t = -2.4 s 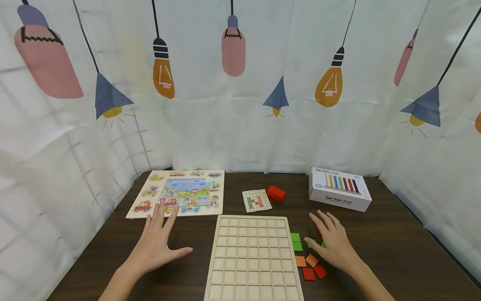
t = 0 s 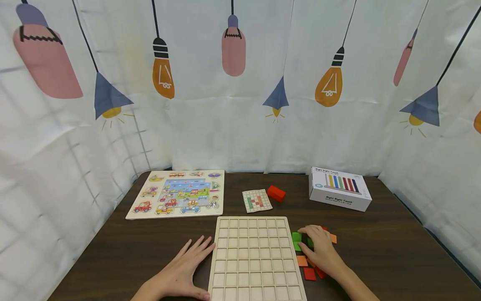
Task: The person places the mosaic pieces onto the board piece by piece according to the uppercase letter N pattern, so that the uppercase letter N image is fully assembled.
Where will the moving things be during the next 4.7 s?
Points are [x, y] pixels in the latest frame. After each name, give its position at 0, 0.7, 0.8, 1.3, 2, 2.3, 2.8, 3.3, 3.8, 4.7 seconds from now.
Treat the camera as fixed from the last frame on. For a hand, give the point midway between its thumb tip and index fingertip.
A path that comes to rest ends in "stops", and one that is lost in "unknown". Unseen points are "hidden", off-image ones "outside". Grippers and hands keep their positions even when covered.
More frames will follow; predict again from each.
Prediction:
green square mosaic tile: [296, 237] [297, 237] [298, 238] [294, 232] [277, 230] [270, 231] [254, 236] [240, 240] [235, 241] [233, 241]
right hand: [291, 241] [293, 241] [293, 241] [290, 236] [273, 232] [265, 233] [249, 238] [234, 241] [229, 242] [229, 243]

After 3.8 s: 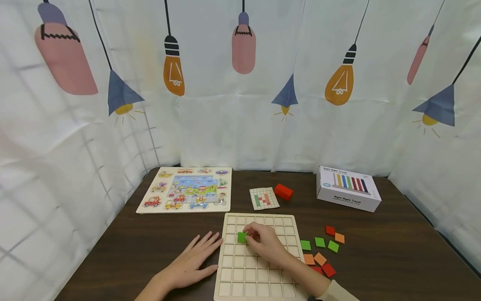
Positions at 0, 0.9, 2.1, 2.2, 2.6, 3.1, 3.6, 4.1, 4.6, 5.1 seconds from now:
right hand: [236, 238] [236, 240] [236, 239] [236, 239] [237, 239] [248, 236] [265, 235] [287, 237] [296, 242] [296, 244]

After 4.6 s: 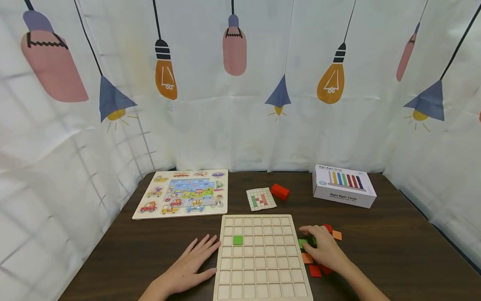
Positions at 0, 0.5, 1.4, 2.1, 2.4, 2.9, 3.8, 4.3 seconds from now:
green square mosaic tile: [302, 243] [302, 243] [303, 242] [302, 236] [296, 235] [283, 237] [254, 249] [242, 252]
right hand: [294, 241] [294, 244] [294, 245] [293, 241] [286, 240] [274, 241] [244, 255] [232, 258]

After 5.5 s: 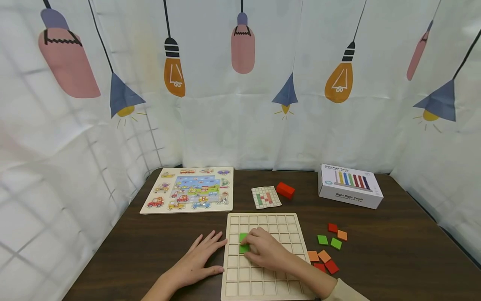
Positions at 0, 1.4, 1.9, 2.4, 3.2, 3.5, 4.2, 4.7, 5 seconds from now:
green square mosaic tile: [322, 239] [322, 239] [322, 239] [322, 239] [322, 239] [322, 239] [321, 238] [313, 238] [306, 241]
right hand: [235, 254] [254, 246] [273, 240] [298, 234] [318, 240] [317, 243] [316, 243] [307, 244] [300, 247]

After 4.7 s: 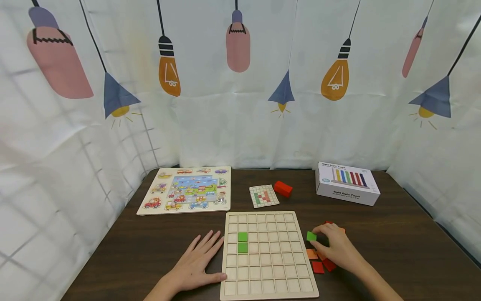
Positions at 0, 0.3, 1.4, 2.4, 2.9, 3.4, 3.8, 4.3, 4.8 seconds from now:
green square mosaic tile: [311, 237] [305, 239] [268, 249] [245, 257] stops
right hand: [305, 242] [298, 245] [261, 256] [236, 263] [234, 263] [234, 263] [233, 263] [234, 263] [240, 259]

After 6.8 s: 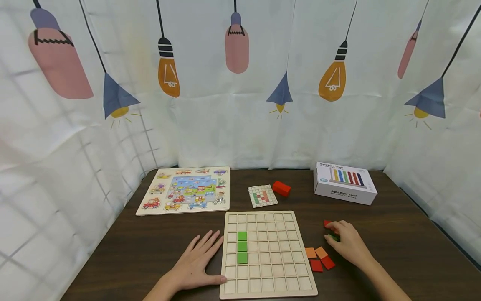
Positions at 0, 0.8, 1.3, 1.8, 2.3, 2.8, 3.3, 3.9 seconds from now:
green square mosaic tile: [334, 237] [329, 241] [325, 240] [317, 239] [303, 241] [287, 245] [269, 248] [250, 258]
right hand: [321, 236] [316, 245] [313, 244] [305, 243] [291, 244] [274, 248] [256, 252] [237, 265]

